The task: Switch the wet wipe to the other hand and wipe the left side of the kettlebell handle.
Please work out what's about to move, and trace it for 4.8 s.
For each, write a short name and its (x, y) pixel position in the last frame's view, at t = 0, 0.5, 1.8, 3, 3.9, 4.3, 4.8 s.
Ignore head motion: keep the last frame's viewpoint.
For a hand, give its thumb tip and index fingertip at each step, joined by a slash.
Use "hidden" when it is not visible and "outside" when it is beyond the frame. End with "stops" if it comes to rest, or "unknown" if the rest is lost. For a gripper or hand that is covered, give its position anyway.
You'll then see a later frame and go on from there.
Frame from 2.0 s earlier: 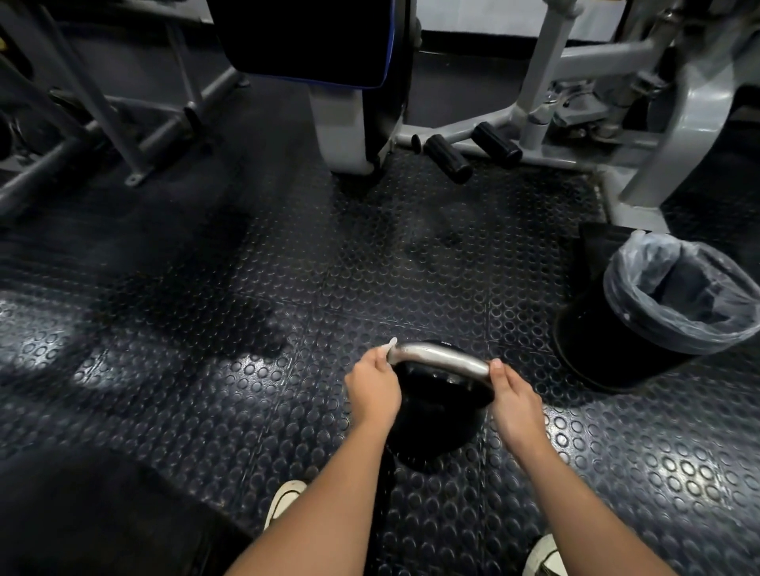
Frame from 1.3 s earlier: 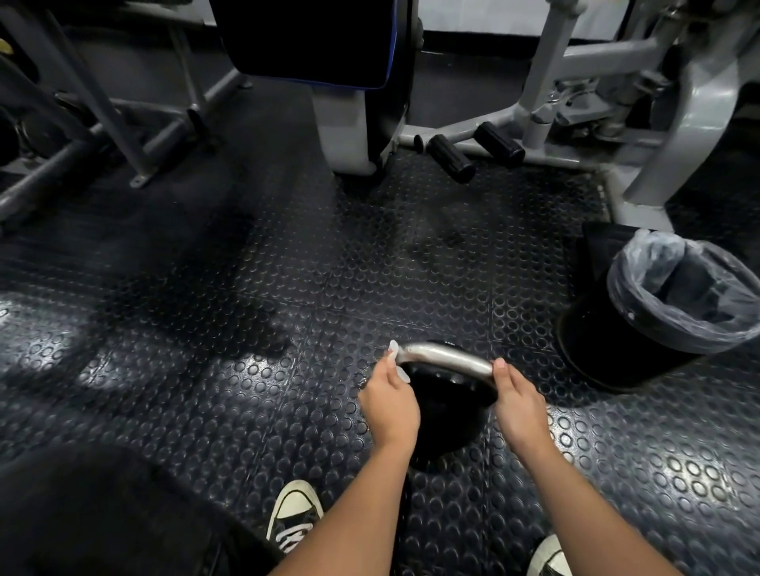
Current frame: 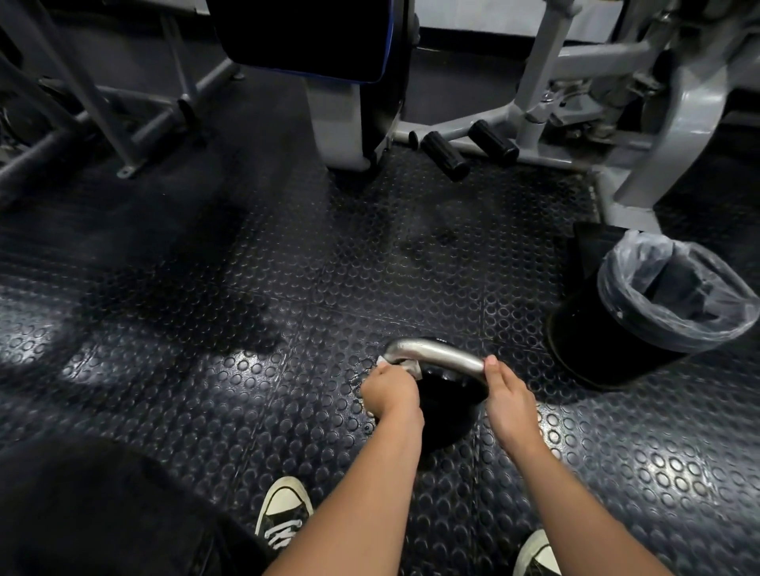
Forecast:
white wet wipe: (401, 366) (398, 363) (392, 368) (390, 347) (410, 332) (405, 332) (415, 332)
left hand: (383, 362)/(401, 369) (388, 365)/(403, 368) (371, 359)/(388, 367) (377, 346)/(388, 344) (406, 320)/(391, 332) (403, 320)/(390, 336) (412, 316)/(395, 342)

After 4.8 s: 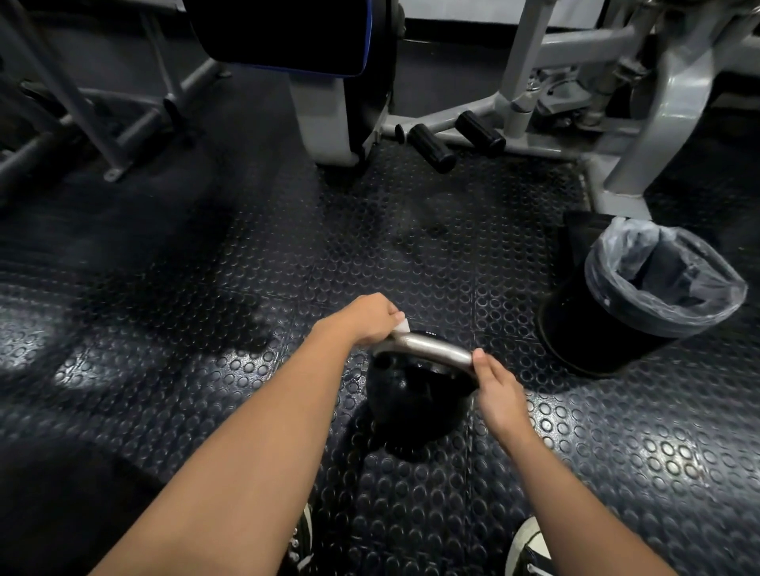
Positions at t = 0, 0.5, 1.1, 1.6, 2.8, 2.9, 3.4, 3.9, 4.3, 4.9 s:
left hand: (398, 310)/(381, 337) (392, 315)/(382, 338) (395, 310)/(386, 338) (395, 310)/(391, 330) (393, 314)/(387, 337) (394, 315)/(392, 337) (398, 313)/(390, 339) (387, 315)/(386, 333) (382, 319)/(393, 339) (383, 334)/(392, 326)

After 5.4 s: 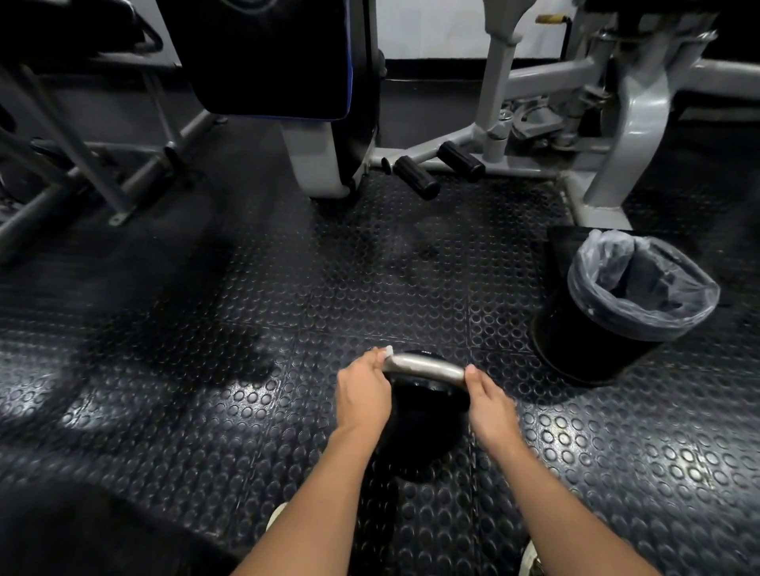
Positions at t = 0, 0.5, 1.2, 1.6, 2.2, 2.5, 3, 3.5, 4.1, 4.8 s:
left hand: (375, 356)/(384, 349) (374, 363)/(380, 355) (370, 368)/(377, 359) (370, 370)/(376, 361) (374, 357)/(383, 350) (371, 350)/(381, 347) (373, 365)/(379, 355) (371, 358)/(378, 350) (373, 386)/(374, 365) (381, 370)/(381, 367)

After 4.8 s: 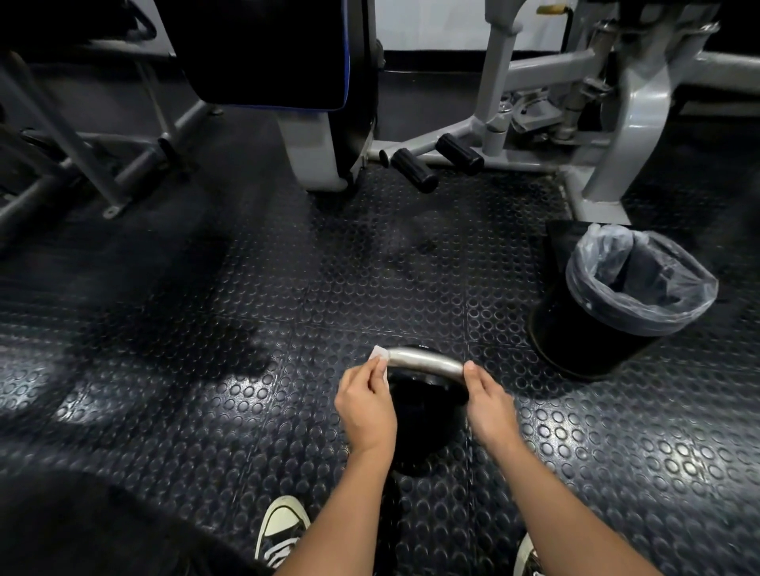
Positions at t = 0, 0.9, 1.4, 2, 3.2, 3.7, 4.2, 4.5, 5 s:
white wet wipe: (380, 355) (378, 361) (391, 366) (391, 372) (384, 371) (386, 370) (391, 375) (398, 374) (400, 377)
left hand: (378, 364)/(377, 361) (366, 355)/(371, 358) (380, 359)/(382, 363) (375, 364)/(378, 368) (367, 364)/(370, 368) (374, 367)/(375, 370) (384, 372)/(384, 380) (392, 382)/(390, 369) (399, 381)/(393, 369)

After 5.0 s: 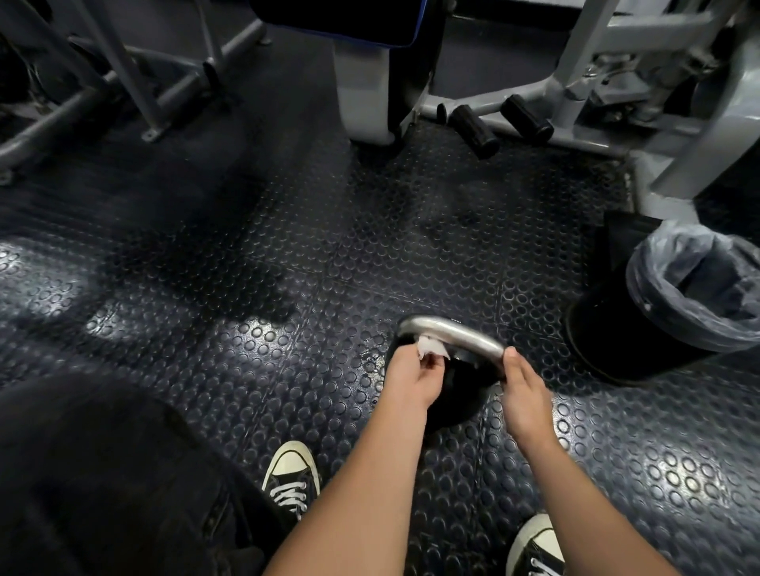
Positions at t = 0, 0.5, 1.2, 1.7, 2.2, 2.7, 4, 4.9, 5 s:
left hand: (430, 352)/(426, 339) (435, 351)/(432, 342) (431, 359)/(432, 347) (429, 352)/(426, 341) (429, 353)/(427, 341) (437, 355)/(435, 345) (433, 355)/(432, 344) (425, 345)/(432, 339) (433, 345)/(442, 340)

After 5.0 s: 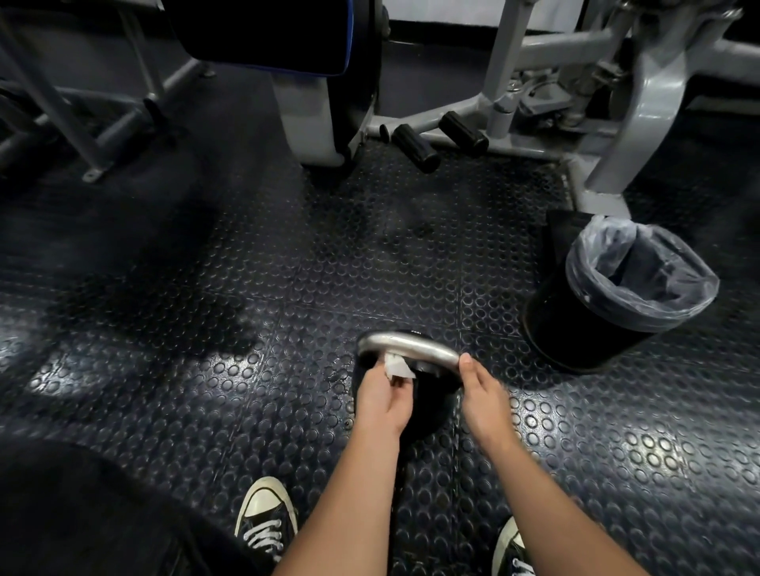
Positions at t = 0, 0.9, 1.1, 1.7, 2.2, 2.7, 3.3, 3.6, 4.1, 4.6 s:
white wet wipe: (398, 367) (385, 368) (376, 350) (402, 328) (404, 329) (408, 329) (399, 327) (401, 327) (409, 329) (407, 329)
left hand: (392, 359)/(400, 353) (374, 358)/(377, 358) (361, 337)/(366, 336) (403, 313)/(405, 322) (404, 320)/(404, 322) (404, 321)/(404, 324) (391, 319)/(394, 320) (391, 318)/(396, 322) (406, 320)/(407, 323) (405, 320)/(405, 329)

